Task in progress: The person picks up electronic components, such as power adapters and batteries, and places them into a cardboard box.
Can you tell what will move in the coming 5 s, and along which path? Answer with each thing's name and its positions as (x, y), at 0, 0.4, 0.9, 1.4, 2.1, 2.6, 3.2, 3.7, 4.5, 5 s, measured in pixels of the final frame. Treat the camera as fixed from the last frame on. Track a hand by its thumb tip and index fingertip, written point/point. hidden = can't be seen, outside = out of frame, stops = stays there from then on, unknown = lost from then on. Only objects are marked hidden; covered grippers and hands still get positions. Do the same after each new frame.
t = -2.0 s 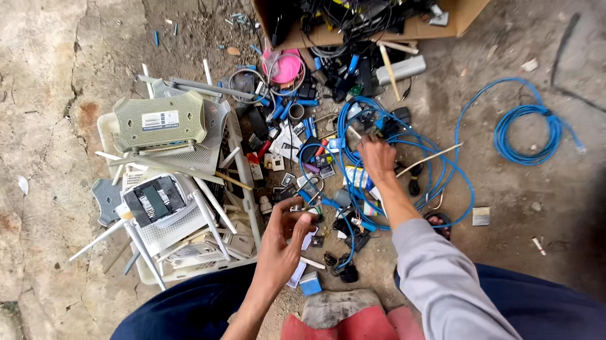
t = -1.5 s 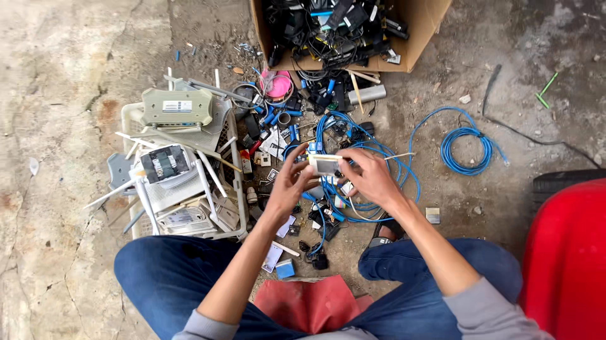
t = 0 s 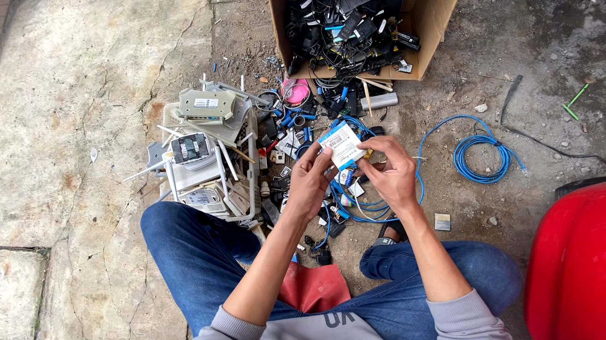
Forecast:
white and blue phone battery: (342, 145) (347, 144) (358, 156) (342, 154) (342, 147) (361, 141) (384, 91) (408, 69) hidden hidden
left hand: (330, 150)/(330, 133) (336, 147)/(333, 130) (345, 159)/(353, 152) (328, 156)/(332, 150) (327, 154)/(325, 143) (336, 146)/(340, 145) (315, 143)/(320, 142) unknown
right hand: (359, 156)/(361, 146) (358, 161)/(365, 143) (360, 157)/(362, 150) (352, 160)/(356, 148) (350, 158)/(357, 139) (366, 159)/(364, 144) (379, 121)/(383, 117) (405, 87)/(406, 91) (381, 144)/(378, 141) (333, 224)/(330, 222)

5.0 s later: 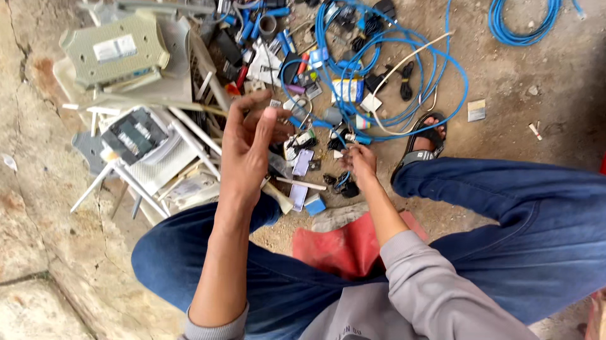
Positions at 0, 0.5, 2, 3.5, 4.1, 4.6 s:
black charger with bundled cord: (339, 140) (339, 140) (336, 126) (371, 102) (407, 98) (389, 95)
left hand: (271, 113)/(267, 97) (250, 123)/(249, 104) (304, 130)/(316, 120) (339, 108)/(342, 74) (439, 134)/(403, 82) (386, 137)/(374, 72)
right hand: (351, 149)/(346, 146) (365, 166)/(367, 167) (364, 149)/(347, 138) (433, 119)/(420, 95) (467, 109)/(471, 90) (503, 79)/(480, 77)

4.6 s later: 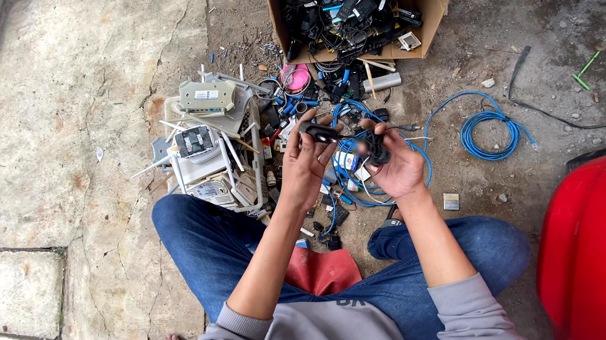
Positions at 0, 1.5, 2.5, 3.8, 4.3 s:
black charger with bundled cord: (331, 135) (309, 156) (347, 158) hidden hidden
left hand: (305, 134)/(312, 112) (293, 155)/(301, 137) (336, 155)/(345, 131) (295, 156)/(292, 145) (287, 163)/(286, 146)
right hand: (390, 136)/(378, 134) (340, 152)/(332, 149) (348, 155)/(349, 144) (408, 63)/(411, 61) (356, 147)/(355, 141)

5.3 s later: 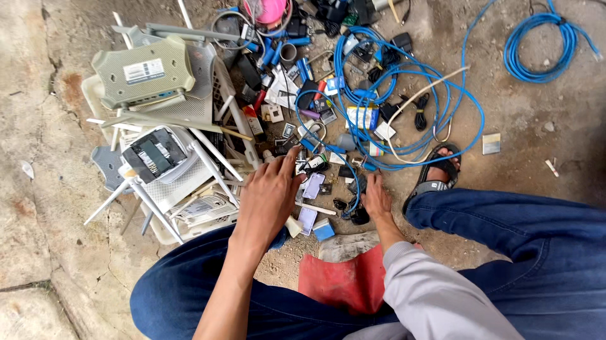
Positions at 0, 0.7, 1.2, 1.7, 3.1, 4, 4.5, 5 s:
flat black phone battery: (359, 183) (369, 176) (437, 162) (460, 156) (463, 165) (495, 154) (514, 141) (508, 158)
left hand: (304, 173)/(298, 143) (322, 167)/(318, 136) (419, 177)/(403, 131) (439, 171)/(439, 146) (438, 184)/(446, 160) (487, 189)/(497, 163) (527, 197)/(541, 168) (487, 187)/(495, 174)
right hand: (362, 191)/(369, 177) (374, 188)/(367, 157) (477, 162)/(432, 141) (497, 153)/(467, 158) (490, 155)/(445, 144) (465, 151)/(474, 121) (455, 143)/(457, 123) (473, 156)/(471, 134)

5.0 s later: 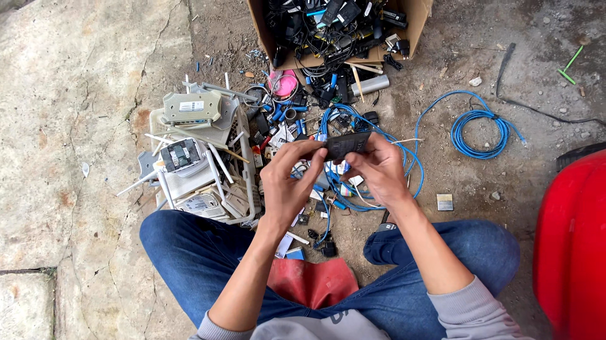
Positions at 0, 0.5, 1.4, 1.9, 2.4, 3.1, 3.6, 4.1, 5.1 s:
flat black phone battery: (347, 145) (355, 129) (392, 43) hidden hidden hidden hidden hidden (396, 38)
black power adapter with coiled cable: hidden hidden hidden hidden hidden hidden hidden (251, 162) (333, 132)
left hand: (323, 149)/(324, 141) (287, 152)/(286, 144) (281, 176)/(281, 177) (280, 184)/(282, 182) (274, 205)/(276, 192) (245, 182)/(246, 170) (236, 188)/(234, 175) (240, 185)/(239, 174) (294, 161)/(299, 147)
right hand: (346, 154)/(347, 143) (363, 135)/(362, 131) (396, 46)/(395, 48) (392, 94)/(391, 93) (357, 162)/(355, 161) (305, 213)/(306, 214) (283, 200)/(284, 190) (287, 213)/(282, 202) (337, 142)/(341, 138)

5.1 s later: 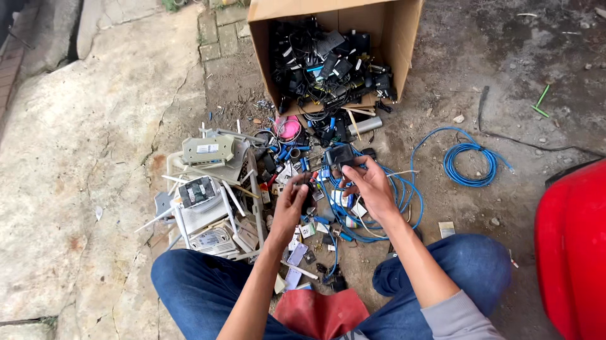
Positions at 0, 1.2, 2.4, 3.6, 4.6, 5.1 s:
black power adapter with coiled cable: (338, 159) (335, 157) (330, 159) (328, 151) (325, 168) (313, 178)
left hand: (304, 185)/(308, 174) (297, 165)/(311, 155) (289, 170)/(312, 163) (318, 152)/(312, 152) (313, 167)/(308, 171) (298, 182)/(294, 183)
right hand: (342, 167)/(345, 163) (348, 171)/(348, 143) (343, 168)/(340, 143) (349, 155)/(341, 160) (346, 160)/(343, 149) (338, 161)/(334, 164)

